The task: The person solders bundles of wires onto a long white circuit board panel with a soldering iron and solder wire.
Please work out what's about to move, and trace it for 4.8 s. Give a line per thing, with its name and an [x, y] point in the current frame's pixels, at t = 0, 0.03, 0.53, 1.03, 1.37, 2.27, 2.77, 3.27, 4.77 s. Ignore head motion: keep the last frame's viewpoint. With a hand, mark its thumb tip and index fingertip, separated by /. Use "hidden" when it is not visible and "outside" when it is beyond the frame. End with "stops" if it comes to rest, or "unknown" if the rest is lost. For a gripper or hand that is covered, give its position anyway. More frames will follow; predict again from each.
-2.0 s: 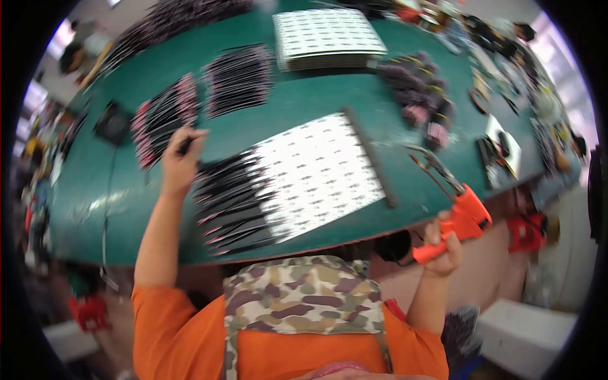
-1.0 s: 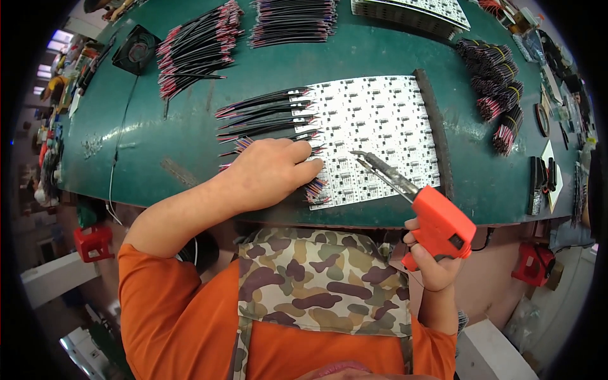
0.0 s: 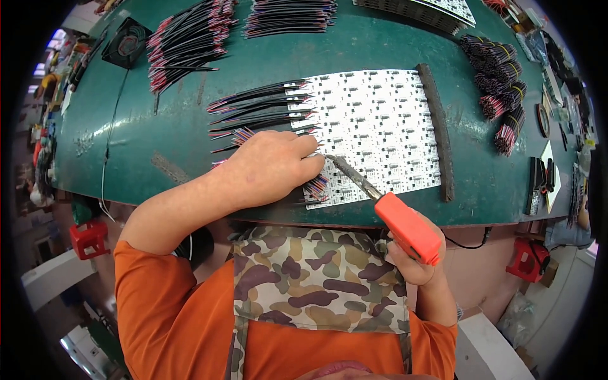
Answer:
orange soldering gun: [403, 222] [403, 222] [403, 224] [398, 225] [399, 224] [415, 222] [404, 225] [400, 228] [432, 218]
bundle of black wires with blue and red tips: [279, 161] [279, 162] [279, 159] [280, 158] [280, 157] [281, 155] [282, 158] [282, 160] [207, 54]
left hand: [302, 170]/[316, 159] [302, 170]/[316, 159] [302, 169]/[315, 157] [301, 168]/[314, 157] [304, 167]/[306, 161] [301, 167]/[311, 159] [301, 171]/[307, 163] [303, 173]/[307, 165] [234, 55]/[226, 42]
right hand: [391, 244]/[399, 215] [391, 244]/[399, 215] [396, 242]/[403, 216] [397, 242]/[401, 224] [397, 245]/[403, 209] [402, 243]/[408, 216] [394, 246]/[404, 215] [394, 246]/[403, 216] [418, 243]/[422, 216]

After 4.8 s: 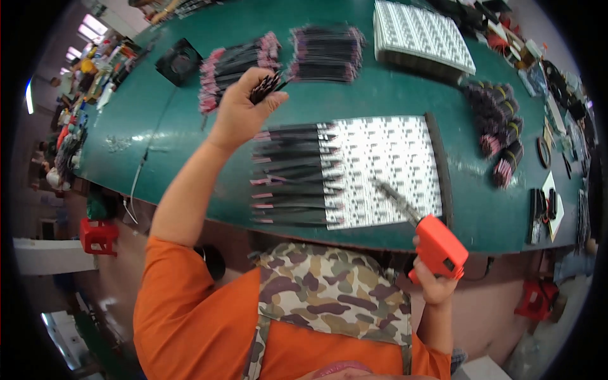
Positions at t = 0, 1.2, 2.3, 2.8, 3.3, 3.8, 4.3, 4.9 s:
orange soldering gun: [435, 242] [412, 257] [418, 258] [409, 260] [417, 260] [427, 259] [429, 267] [413, 269]
bundle of black wires with blue and red tips: [263, 88] [314, 204] [314, 203] [315, 204] [317, 203] [311, 156] [314, 197] [311, 214]
left hand: [284, 93]/[278, 82] [329, 212]/[332, 206] [325, 210]/[342, 202] [330, 214]/[331, 208] [330, 214]/[338, 206] [326, 170]/[340, 152] [326, 202]/[340, 190] [329, 225]/[336, 217]
right hand: [422, 265]/[426, 241] [400, 277]/[410, 249] [402, 283]/[406, 257] [397, 282]/[406, 250] [400, 283]/[405, 256] [409, 282]/[413, 260] [412, 287]/[417, 265] [399, 292]/[404, 267]

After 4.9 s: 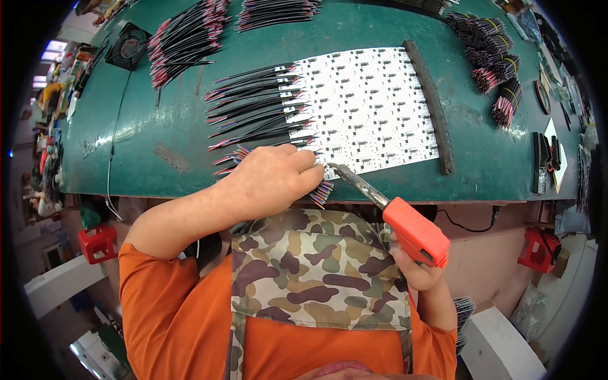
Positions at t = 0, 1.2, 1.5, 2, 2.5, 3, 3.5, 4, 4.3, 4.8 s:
orange soldering gun: [410, 226] [416, 227] [408, 225] [402, 230] [425, 229] [443, 202] [427, 169] [469, 134] [480, 137] [473, 130]
bundle of black wires with blue and red tips: [280, 174] [282, 171] [283, 171] [282, 170] [284, 170] [142, 98] [170, 104] outside [281, 8] hidden
left hand: [303, 183]/[310, 173] [301, 182]/[314, 168] [302, 184]/[317, 170] [303, 185]/[310, 175] [306, 184]/[305, 178] [147, 78]/[155, 77] [166, 87]/[172, 88] [281, 7]/outside [302, 32]/outside [203, 17]/outside
right hand: [396, 254]/[399, 224] [402, 250]/[409, 219] [396, 253]/[402, 217] [392, 252]/[395, 222] [405, 252]/[416, 220] [421, 232]/[428, 201] [410, 204]/[417, 166] [447, 163]/[454, 127] [458, 165]/[464, 128] [453, 161]/[459, 125]

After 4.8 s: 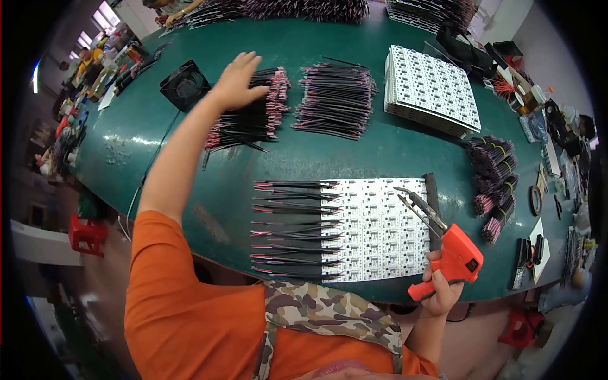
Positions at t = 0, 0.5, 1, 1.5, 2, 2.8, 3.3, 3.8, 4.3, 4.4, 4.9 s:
orange soldering gun: [457, 251] [452, 255] [451, 252] [452, 252] [452, 251] [447, 247] [449, 233] [393, 170] [433, 207] [433, 217] [440, 233]
bundle of black wires with red and white tips: hidden [253, 85] [254, 84] [248, 83] [221, 69] [209, 129] [191, 122] [328, 161] [274, 128] [281, 136] [291, 131]
left hand: [265, 91]/[262, 58] [250, 96]/[251, 83] [243, 96]/[249, 88] [239, 96]/[244, 84] [236, 74]/[229, 71] [213, 143]/[213, 132] [212, 114]/[205, 112] [364, 155]/[353, 147] [294, 119]/[291, 107] [297, 124]/[296, 113] [307, 121]/[312, 111]
right hand: [437, 273]/[448, 245] [431, 277]/[444, 248] [430, 273]/[443, 244] [431, 270]/[444, 245] [432, 270]/[445, 244] [425, 268]/[438, 241] [423, 253]/[438, 226] [363, 194]/[407, 160] [411, 225]/[431, 203] [411, 236]/[427, 214] [416, 252]/[429, 230]

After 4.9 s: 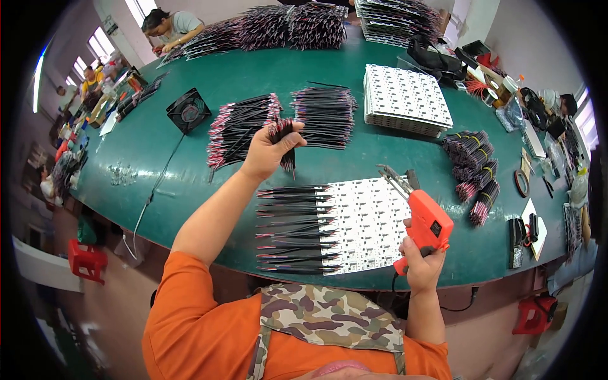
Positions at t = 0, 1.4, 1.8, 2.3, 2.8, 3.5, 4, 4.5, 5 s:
orange soldering gun: [427, 218] [420, 218] [408, 217] [401, 220] [405, 219] [399, 226] [405, 222] [400, 227] [399, 228]
bundle of black wires with red and white tips: [284, 144] [312, 183] [313, 184] [313, 185] [313, 184] [316, 183] [315, 183] [316, 179] [316, 178]
left hand: [297, 135]/[301, 126] [325, 199]/[337, 190] [327, 199]/[340, 191] [330, 203]/[331, 193] [330, 201]/[332, 193] [329, 196]/[332, 193] [325, 197]/[340, 192] stops
right hand: [407, 239]/[416, 218] [408, 241]/[411, 221] [400, 240]/[400, 220] [396, 241]/[396, 227] [400, 241]/[400, 220] [394, 249]/[399, 221] [399, 245]/[400, 224] [393, 250]/[399, 224] [393, 251]/[399, 223]

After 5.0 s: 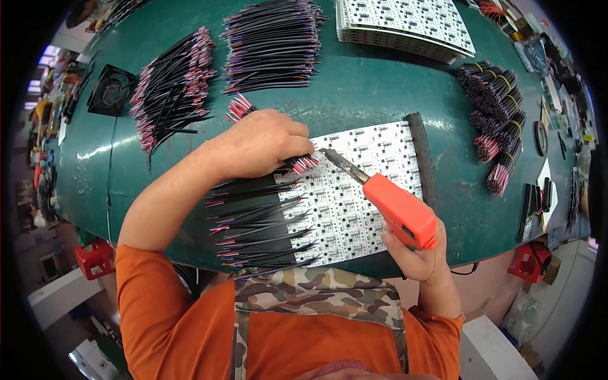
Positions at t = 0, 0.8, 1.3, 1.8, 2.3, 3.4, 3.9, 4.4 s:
orange soldering gun: [395, 205] [407, 204] [413, 206] [422, 215] [414, 214] [397, 211] stops
bundle of black wires with red and white tips: [272, 135] [272, 135] [251, 101] [249, 144] [270, 165] stops
left hand: [286, 155]/[308, 150] [287, 155]/[307, 150] [277, 124]/[274, 101] [276, 150]/[277, 137] [295, 177]/[304, 167] [302, 178]/[302, 172] stops
right hand: [386, 238]/[396, 198] [395, 236]/[399, 206] [402, 239]/[408, 206] [406, 248]/[410, 216] [404, 245]/[409, 213] [390, 242]/[397, 206] [392, 244]/[395, 213] [391, 245]/[398, 208]

